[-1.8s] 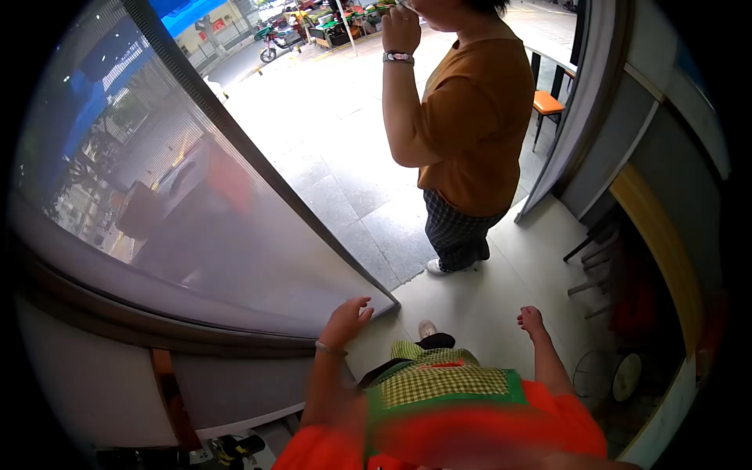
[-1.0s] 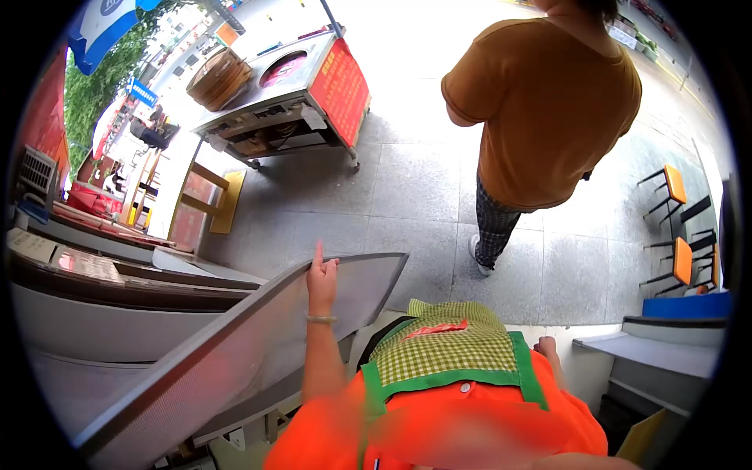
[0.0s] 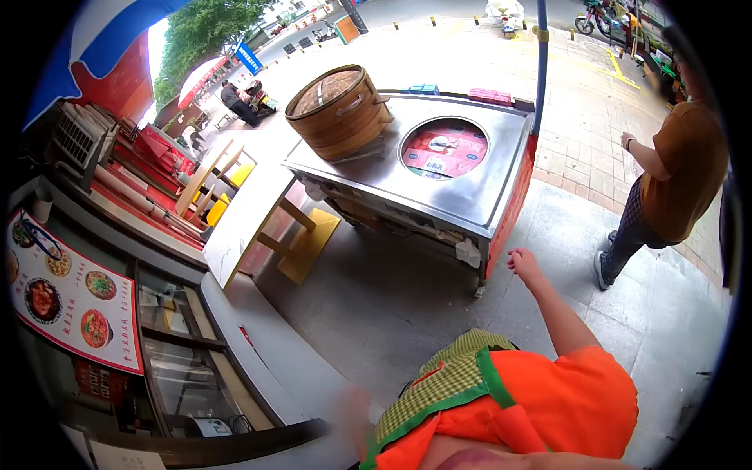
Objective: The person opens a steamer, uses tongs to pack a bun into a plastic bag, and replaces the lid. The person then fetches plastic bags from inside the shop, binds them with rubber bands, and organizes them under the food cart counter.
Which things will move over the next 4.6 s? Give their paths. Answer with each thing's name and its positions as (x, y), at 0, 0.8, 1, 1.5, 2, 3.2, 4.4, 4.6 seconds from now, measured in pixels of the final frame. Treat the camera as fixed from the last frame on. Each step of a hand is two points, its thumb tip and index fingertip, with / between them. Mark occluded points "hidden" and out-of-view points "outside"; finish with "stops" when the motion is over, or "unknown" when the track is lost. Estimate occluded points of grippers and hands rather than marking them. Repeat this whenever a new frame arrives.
woven bamboo steamer lid: (329, 99) (330, 101) (335, 103) (336, 102) (417, 102) (433, 139) (441, 150) (441, 150)
left hand: (362, 391)/(362, 386) (282, 184)/(285, 183) (290, 144)/(291, 144) (290, 118)/(293, 114) (289, 116)/(293, 109) (304, 162)/(306, 164) (306, 173)/(307, 175) (304, 176)/(305, 179)
right hand: (513, 252)/(507, 253) (341, 104)/(362, 104) (344, 94)/(371, 96) (343, 96)/(354, 103) (399, 150)/(403, 153) (408, 173)/(422, 174) (406, 237)/(407, 239) (420, 245)/(423, 249)

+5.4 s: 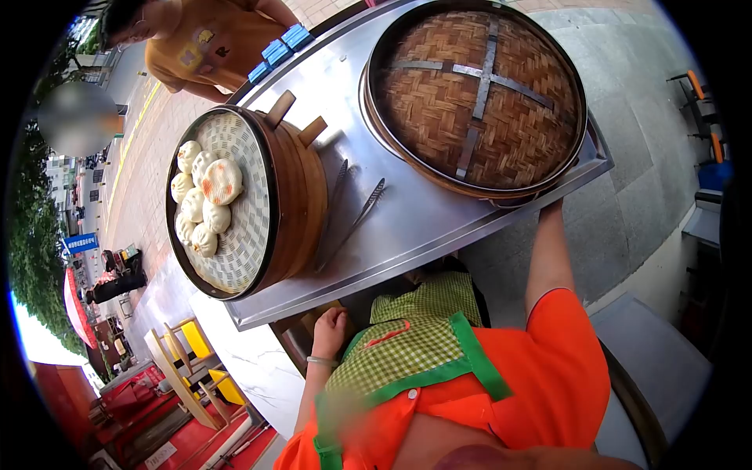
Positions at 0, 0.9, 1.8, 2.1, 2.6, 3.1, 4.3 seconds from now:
clear plastic bag: hidden (452, 282) (324, 355) (314, 341) (335, 314) (317, 309) (342, 305)
bundle of plastic bags: hidden hidden hidden hidden (310, 298) (306, 316) hidden
left hand: (344, 315)/(344, 312) (369, 318)/(370, 300) (311, 350)/(316, 348) (291, 339)/(297, 335) (306, 300)/(307, 298) (301, 322)/(305, 318) (346, 312)/(341, 311)
right hand: (555, 174)/(549, 169) (468, 275)/(470, 285) (317, 345)/(321, 337) (311, 334)/(316, 331) (341, 308)/(341, 306) (321, 309)/(321, 303) (344, 310)/(349, 303)

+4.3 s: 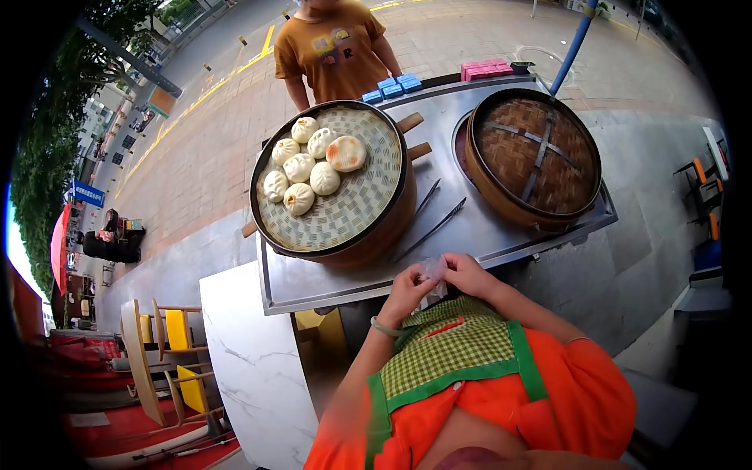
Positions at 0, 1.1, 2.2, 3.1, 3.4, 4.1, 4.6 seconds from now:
metal tongs: (425, 223) (432, 222) (286, 213) (428, 238) (419, 247) (331, 188) (290, 166)
clear plastic bag: (432, 273) (487, 226) (440, 225) (435, 214) (431, 216) (428, 214) (425, 213)
white steamed bun: (275, 186) (275, 186) (298, 168) (436, 213) (433, 219) (430, 214) (429, 214)
left hand: (434, 280)/(429, 279) (424, 253)/(411, 230) (280, 254)/(287, 248) (418, 265)/(402, 252) (398, 275)/(387, 260) (319, 222)/(307, 209) (290, 193)/(278, 175)
right hand: (435, 276)/(437, 274) (506, 224)/(503, 202) (459, 213)/(460, 208) (461, 206)/(453, 203) (457, 201)/(448, 202) (452, 212)/(449, 205) (450, 210)/(447, 202)

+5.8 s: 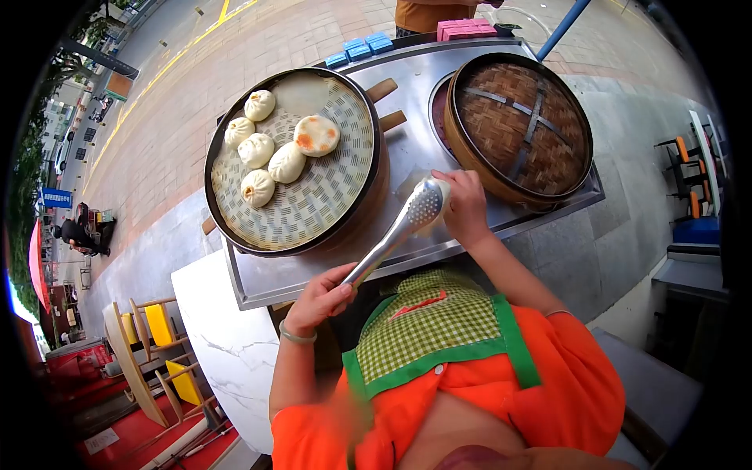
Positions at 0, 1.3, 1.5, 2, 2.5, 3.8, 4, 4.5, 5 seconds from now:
metal tongs: (396, 235) (393, 238) (414, 224) (398, 224) (414, 132) (269, 232) (271, 220) (272, 168) (256, 232)
clear plastic bag: (419, 194) (437, 195) (437, 190) (453, 185) (443, 186) (422, 60) (411, 65) (411, 61) (412, 52)
white steamed bun: (432, 200) (425, 204) (429, 193) (438, 182) (438, 182) (424, 60) (413, 67) (412, 63) (412, 56)
white steamed bun: (287, 162) (287, 162) (287, 162) (287, 162) (287, 162) (287, 162) (285, 162) (278, 124) (281, 125)
left hand: (352, 287)/(362, 265) (376, 264)/(384, 275) (405, 258)/(413, 266) (395, 286)/(387, 271) (419, 180)/(409, 173) (267, 290)/(240, 266) (255, 267)/(235, 241) (271, 211)/(248, 195) (259, 283)/(235, 269)
right hand: (445, 189)/(438, 172) (446, 216)/(440, 196) (435, 221)/(432, 216) (449, 202)/(444, 189) (450, 202)/(444, 195) (425, 34)/(430, 35) (426, 46)/(429, 49) (428, 40)/(429, 44) (432, 30)/(436, 30)

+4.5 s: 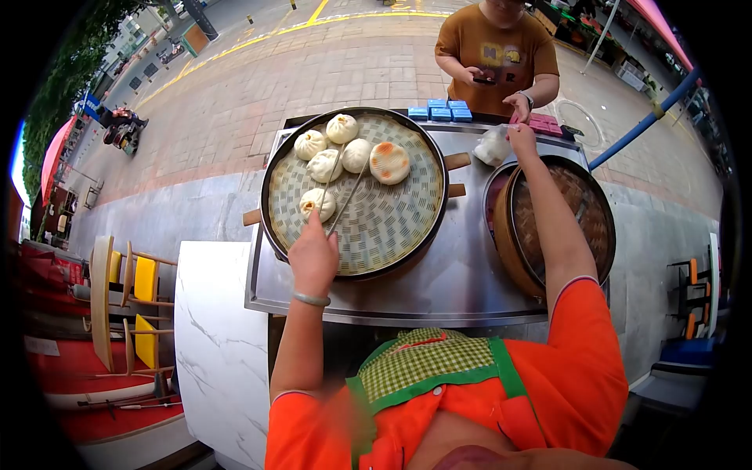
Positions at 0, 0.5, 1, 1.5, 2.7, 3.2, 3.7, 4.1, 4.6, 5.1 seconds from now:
woven bamboo steamer lid: (557, 227) (557, 227) (557, 227) (557, 227) (562, 229) (539, 208) (335, 185) (321, 192) (318, 199) (333, 197)
metal tongs: (338, 194) (302, 245) (302, 205) (295, 169) (435, 297) (435, 274) stops
clear plastic bag: (492, 146) (496, 138) (524, 83) hidden hidden hidden hidden hidden hidden hidden
white steamed bun: (491, 147) (493, 141) (522, 85) hidden hidden hidden hidden hidden hidden hidden
white steamed bun: (317, 204) (318, 205) (341, 200) (341, 200) (341, 200) (341, 200) hidden hidden hidden hidden
left hand: (331, 234)/(315, 211) (294, 294)/(274, 273) (297, 254)/(282, 233) (280, 214)/(272, 195) (407, 325)/(410, 297) (411, 323)/(406, 292) (334, 307)/(286, 276) (316, 298)/(277, 272) (309, 300)/(279, 273) (263, 310)/(260, 295)
right hand: (509, 129)/(508, 133) (516, 121)/(518, 122) (516, 208)/(512, 202) (529, 273)/(525, 267) (578, 287)/(572, 287) (572, 306)/(564, 298) (447, 212)/(446, 213) (425, 203)/(441, 211) (432, 201)/(441, 218) (433, 223)/(436, 227)

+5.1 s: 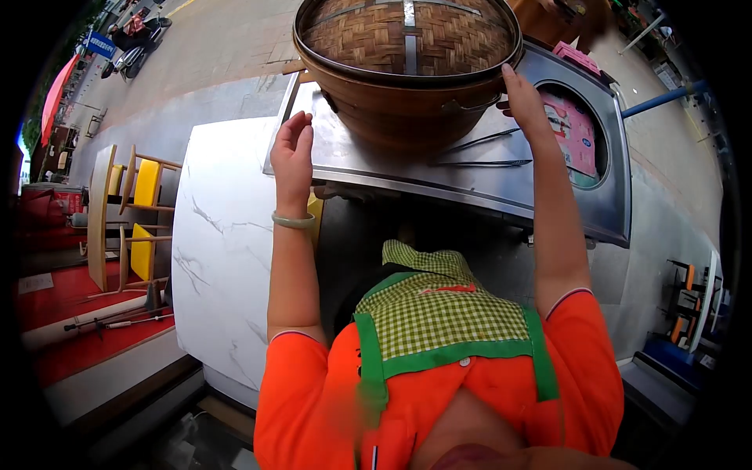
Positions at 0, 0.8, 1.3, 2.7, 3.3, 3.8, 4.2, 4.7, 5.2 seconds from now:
woven bamboo steamer lid: (408, 29) (386, 59) (386, 59) (386, 59) (386, 59) hidden hidden hidden hidden
bundle of plastic bags: hidden (338, 192) (326, 191) (336, 224) (336, 217) (337, 224) (336, 217) (336, 212) (335, 219)
left hand: (308, 126)/(305, 114) (331, 188)/(326, 186) (324, 199)/(329, 198) (325, 194)/(324, 192) (324, 191)/(324, 189) (330, 196)/(326, 194) (325, 189)/(325, 185) stops
right hand: (506, 67)/(501, 84) (395, 216)/(394, 213) (328, 193)/(335, 189) (328, 194)/(336, 185) (329, 194)/(335, 187) (329, 195)/(336, 185) (328, 193)/(331, 187) stops

